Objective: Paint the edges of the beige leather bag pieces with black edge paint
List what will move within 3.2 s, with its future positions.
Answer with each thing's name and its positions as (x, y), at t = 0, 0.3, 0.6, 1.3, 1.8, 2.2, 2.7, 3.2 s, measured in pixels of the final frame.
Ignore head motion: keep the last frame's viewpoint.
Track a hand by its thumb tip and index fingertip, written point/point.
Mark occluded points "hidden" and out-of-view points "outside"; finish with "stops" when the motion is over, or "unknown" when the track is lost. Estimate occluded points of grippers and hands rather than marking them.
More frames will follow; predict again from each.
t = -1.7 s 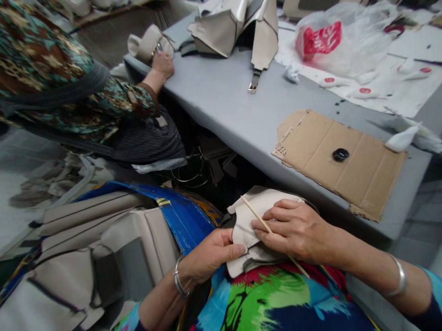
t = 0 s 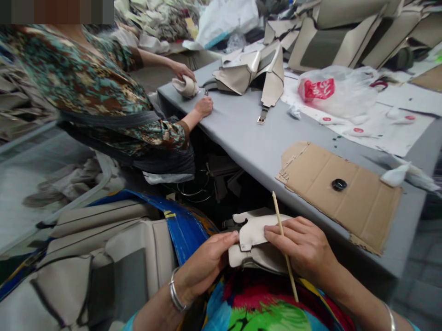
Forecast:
beige leather bag piece: (261, 241) (262, 241) (259, 242) (259, 238) (259, 227) (259, 228) (257, 220) (253, 235)
thin wooden stick: (285, 246) (287, 244) (281, 243) (280, 236) (279, 225) (280, 223) (287, 217) (308, 229)
left hand: (240, 233)/(253, 240) (249, 254)/(255, 238) (249, 250)/(251, 246) (245, 230)/(248, 238) (249, 244)/(248, 218) (254, 241)/(251, 219) (248, 228)/(243, 207) (215, 214)/(215, 203)
right hand: (275, 240)/(265, 236) (275, 239)/(267, 234) (269, 239)/(262, 235) (270, 231)/(264, 229) (268, 219)/(264, 216) (265, 218)/(268, 217) (269, 212)/(265, 206) (288, 227)/(286, 213)

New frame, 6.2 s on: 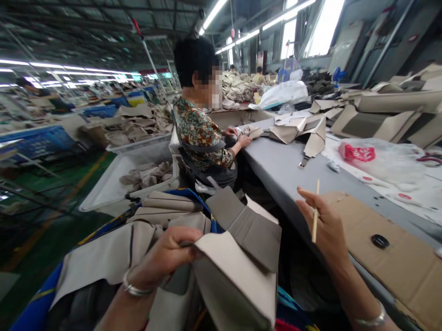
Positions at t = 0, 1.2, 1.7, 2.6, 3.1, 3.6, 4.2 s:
beige leather bag piece: (238, 262) (287, 250) (294, 235) (300, 247) (299, 252) stops
thin wooden stick: (316, 211) (320, 252) (321, 241) (329, 256) (332, 265) (334, 267) (335, 268)
left hand: (217, 247)/(218, 248) (254, 235)/(251, 226) (277, 226)/(273, 216) (281, 232)/(278, 226) (282, 233)/(279, 234) (281, 232)/(276, 240) (283, 230)/(283, 233)
right hand: (297, 205)/(296, 196) (305, 238)/(302, 241) (312, 228)/(308, 232) (317, 242)/(310, 240) (317, 253)/(311, 243) (318, 255)/(311, 244) (320, 259)/(315, 247)

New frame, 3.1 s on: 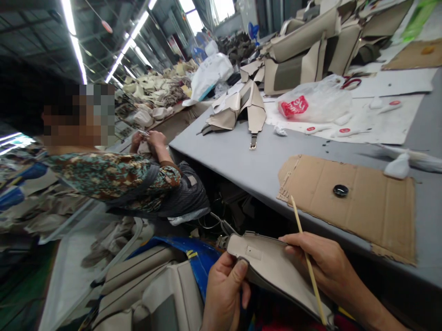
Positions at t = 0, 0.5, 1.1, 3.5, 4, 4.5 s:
beige leather bag piece: (273, 267) (273, 267) (276, 265) hidden hidden (287, 253)
thin wooden stick: (308, 259) (310, 261) (313, 260) (402, 191) (425, 190) (435, 189)
right hand: (291, 251)/(282, 243) (293, 254)/(282, 246) (297, 255)/(287, 246) (366, 187)/(366, 193) (381, 183)/(378, 182) (385, 180)/(386, 176)

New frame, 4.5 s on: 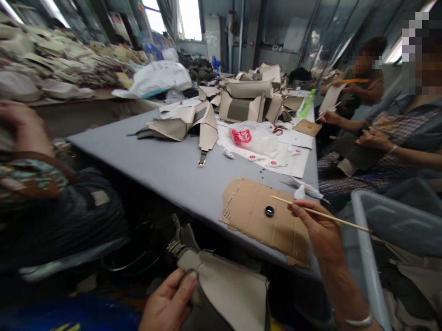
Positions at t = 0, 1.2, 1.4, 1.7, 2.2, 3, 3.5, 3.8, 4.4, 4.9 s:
beige leather bag piece: (224, 290) (227, 304) (225, 305) (227, 307) (229, 315) (223, 306) (219, 306) (216, 308) (207, 306) (196, 282)
thin wooden stick: (319, 213) (248, 250) (247, 248) (248, 246) (242, 236) (254, 286) (252, 288) (248, 290) (250, 289) (228, 256)
left hand: (198, 274)/(199, 271) (203, 282)/(210, 273) (205, 281)/(213, 272) (207, 282)/(213, 275) (208, 287)/(211, 289) (198, 284)/(204, 278) (193, 283)/(197, 276) (189, 283)/(191, 281) (169, 282)/(168, 291) (165, 293)/(166, 309)
right hand: (297, 207)/(297, 203) (231, 262)/(229, 262) (231, 259)/(229, 260) (232, 258)/(231, 260) (226, 252)/(227, 256) (236, 277)/(225, 264) (233, 283)/(227, 270) (231, 285)/(223, 272) (229, 280)/(223, 270) (217, 249)/(206, 252)

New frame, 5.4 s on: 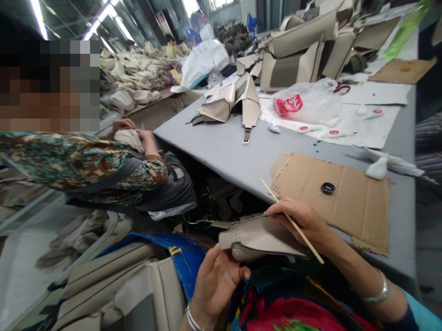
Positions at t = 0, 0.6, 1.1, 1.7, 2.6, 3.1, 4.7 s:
beige leather bag piece: (261, 239) (266, 241) (272, 249) (277, 255) (277, 262) (280, 256) (282, 252)
thin wooden stick: (291, 221) (302, 225) (307, 234) (311, 235) (296, 219) (301, 219) (381, 235)
left hand: (224, 244)/(236, 240) (219, 241)/(225, 233) (221, 261)/(225, 268) (250, 252)/(258, 260) (252, 272)/(269, 270) (261, 275)/(273, 270) (253, 264)/(251, 277)
right hand: (277, 216)/(268, 217) (286, 220)/(275, 222) (289, 228)/(278, 231) (293, 231)/(282, 228) (283, 229)/(279, 222) (287, 228)/(281, 221) (338, 224)/(320, 207)

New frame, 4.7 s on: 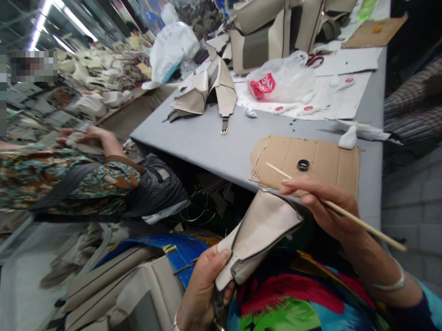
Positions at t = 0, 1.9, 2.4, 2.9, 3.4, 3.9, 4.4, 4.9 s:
beige leather bag piece: (259, 234) hidden (248, 217) stops
thin wooden stick: (331, 204) (374, 159) (325, 176) (276, 194) (267, 196) (267, 195) (263, 200) (265, 201)
right hand: (297, 200)/(281, 187) (340, 154)/(338, 156) unknown

